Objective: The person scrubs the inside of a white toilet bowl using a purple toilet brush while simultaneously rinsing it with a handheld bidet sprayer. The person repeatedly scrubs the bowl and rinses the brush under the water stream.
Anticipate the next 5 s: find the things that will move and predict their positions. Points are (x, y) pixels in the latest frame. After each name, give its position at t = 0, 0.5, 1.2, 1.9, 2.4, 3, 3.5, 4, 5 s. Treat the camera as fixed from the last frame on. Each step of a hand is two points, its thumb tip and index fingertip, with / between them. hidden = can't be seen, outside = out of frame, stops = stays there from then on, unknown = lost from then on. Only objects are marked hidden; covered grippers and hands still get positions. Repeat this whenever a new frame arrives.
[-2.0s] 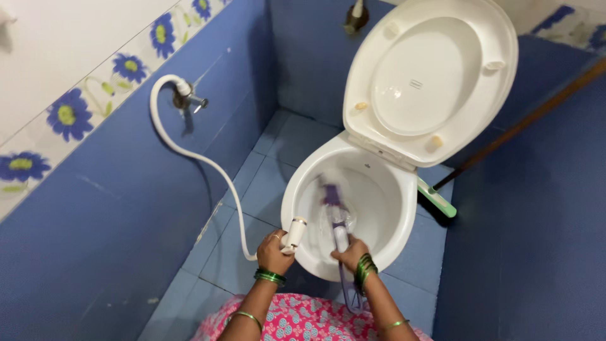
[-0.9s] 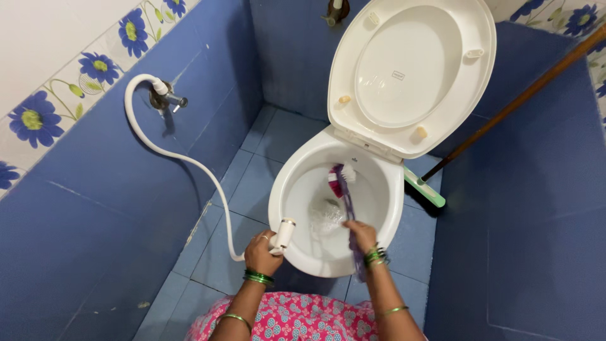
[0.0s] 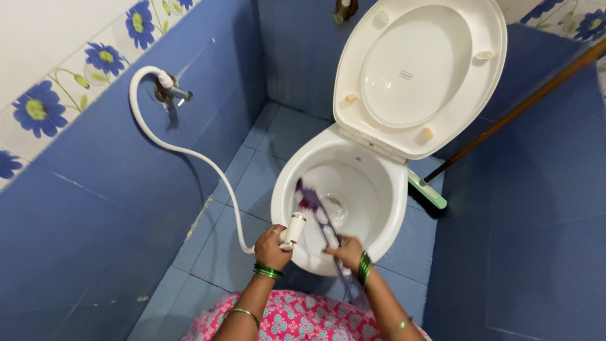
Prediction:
purple toilet brush: (328, 233) (328, 242) (344, 218) (343, 214) (339, 216) (331, 218) (367, 208) (425, 236) (419, 285)
right hand: (326, 250)/(335, 238) (330, 265)/(337, 252) (346, 230)/(347, 230) (344, 221)/(338, 226) (342, 223)/(331, 225) (331, 230)/(326, 226) (367, 238)/(383, 213) (430, 281)/(453, 256) (456, 337)/(454, 297)

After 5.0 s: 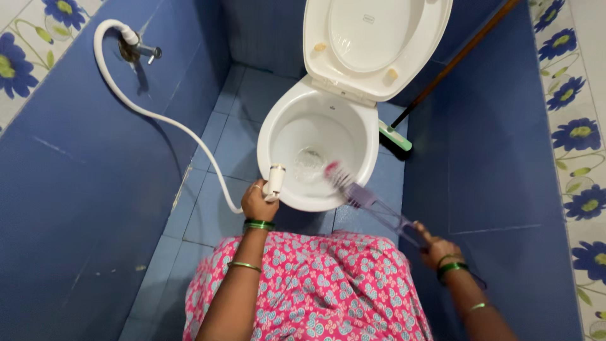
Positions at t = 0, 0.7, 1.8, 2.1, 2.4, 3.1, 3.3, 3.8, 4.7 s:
purple toilet brush: (390, 217) (415, 214) (353, 195) (353, 193) (323, 189) (306, 177) (324, 182) (321, 181) (322, 167)
white handheld bidet sprayer: (275, 183) (274, 196) (265, 186) (273, 184) (272, 184) (274, 179) stops
left hand: (275, 190)/(269, 183) (274, 200)/(268, 196) (265, 191)/(258, 187) (271, 191)/(264, 182) (271, 192)/(263, 184) (272, 188)/(264, 177) stops
right hand: (422, 253)/(418, 222) (450, 239)/(436, 212) (391, 217)/(373, 204) (394, 210)/(383, 201) (348, 214)/(346, 206) (314, 196)/(311, 192) (344, 194)/(339, 194) (343, 190)/(336, 188) (339, 178)/(338, 174)

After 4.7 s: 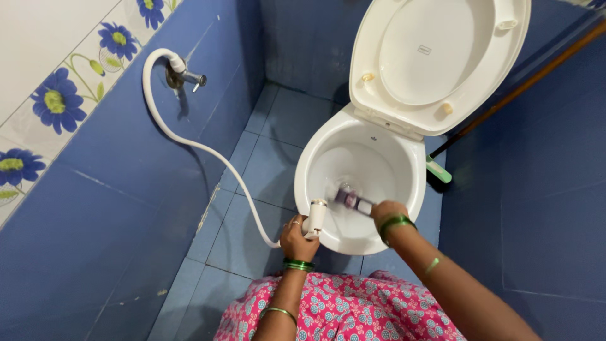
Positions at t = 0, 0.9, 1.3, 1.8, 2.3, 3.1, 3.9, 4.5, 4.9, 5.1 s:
purple toilet brush: (365, 207) (384, 208) (397, 200) (390, 215) (391, 204) (396, 202) (367, 215) (363, 202) (358, 201) (367, 201)
white handheld bidet sprayer: (315, 219) (311, 217) (311, 215) (311, 216) (315, 217) (315, 218) (315, 206) (302, 196) stops
left hand: (314, 227)/(306, 217) (312, 224)/(304, 217) (312, 224)/(304, 217) (312, 223)/(304, 217) (315, 225)/(306, 218) (314, 225)/(305, 215) (315, 214)/(306, 205) (303, 205)/(295, 198) stops
right hand: (386, 221)/(383, 215) (403, 217)/(403, 212) (417, 219)/(415, 208) (414, 232)/(411, 218) (415, 219)/(419, 214) (420, 216)/(420, 212) (391, 229)/(389, 224) (385, 230)/(388, 221) (376, 225)/(380, 222) (390, 214)/(390, 213)

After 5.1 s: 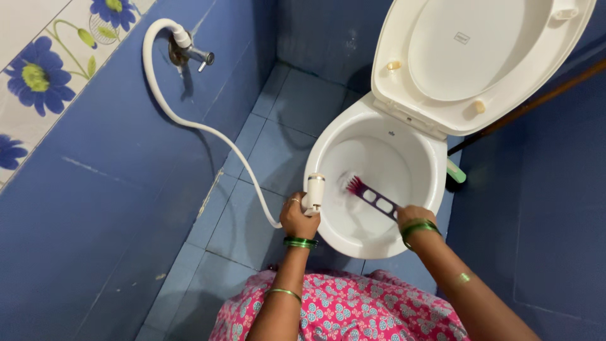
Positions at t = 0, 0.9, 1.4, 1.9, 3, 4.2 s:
purple toilet brush: (380, 202) (368, 195) (369, 196) (365, 194) (357, 206) (369, 225)
white handheld bidet sprayer: (313, 194) (323, 196) stops
right hand: (404, 217)/(403, 215) (391, 212)/(388, 211) (390, 214)/(387, 211) (380, 211)/(380, 207) (367, 231)/(366, 228) (402, 244)/(398, 242)

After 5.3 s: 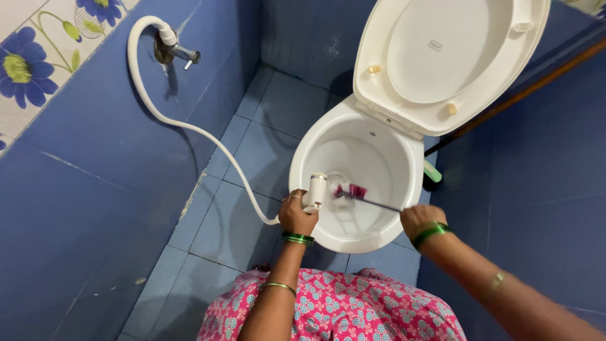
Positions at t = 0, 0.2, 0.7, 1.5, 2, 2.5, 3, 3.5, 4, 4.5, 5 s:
purple toilet brush: (379, 204) (377, 200) (386, 213) (394, 185) (396, 187) (383, 182) (380, 206) (391, 179) (399, 200) (388, 210) (378, 214)
right hand: (413, 223)/(414, 223) (407, 220)/(406, 217) (420, 231)/(427, 223) (427, 201)/(427, 189) (427, 202)/(431, 197) (403, 184)/(406, 180) (403, 218)/(411, 213) (417, 191)/(420, 191) (427, 211)/(433, 209) (414, 223)/(422, 219) (400, 229)/(408, 226)

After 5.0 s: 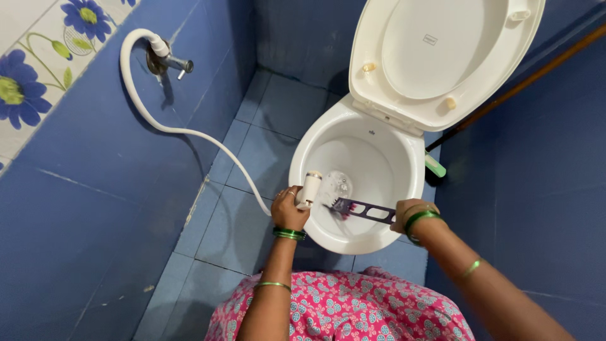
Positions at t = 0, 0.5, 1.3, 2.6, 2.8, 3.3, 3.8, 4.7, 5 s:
purple toilet brush: (375, 213) (372, 218) (372, 229) (370, 213) (358, 199) (358, 190) (353, 191) (361, 192) (359, 194)
white handheld bidet sprayer: (310, 190) (311, 191) (323, 221) (326, 209) stops
left hand: (306, 199)/(301, 189) (307, 200)/(302, 191) (319, 230)/(313, 217) (322, 217)/(317, 208) stops
right hand: (398, 228)/(406, 225) (395, 235)/(408, 230) (396, 256)/(392, 241) (384, 217)/(377, 208) (368, 205)/(363, 200) (365, 194)/(362, 191) (355, 203)/(351, 202) (366, 197)/(364, 196) (365, 203)/(364, 195)

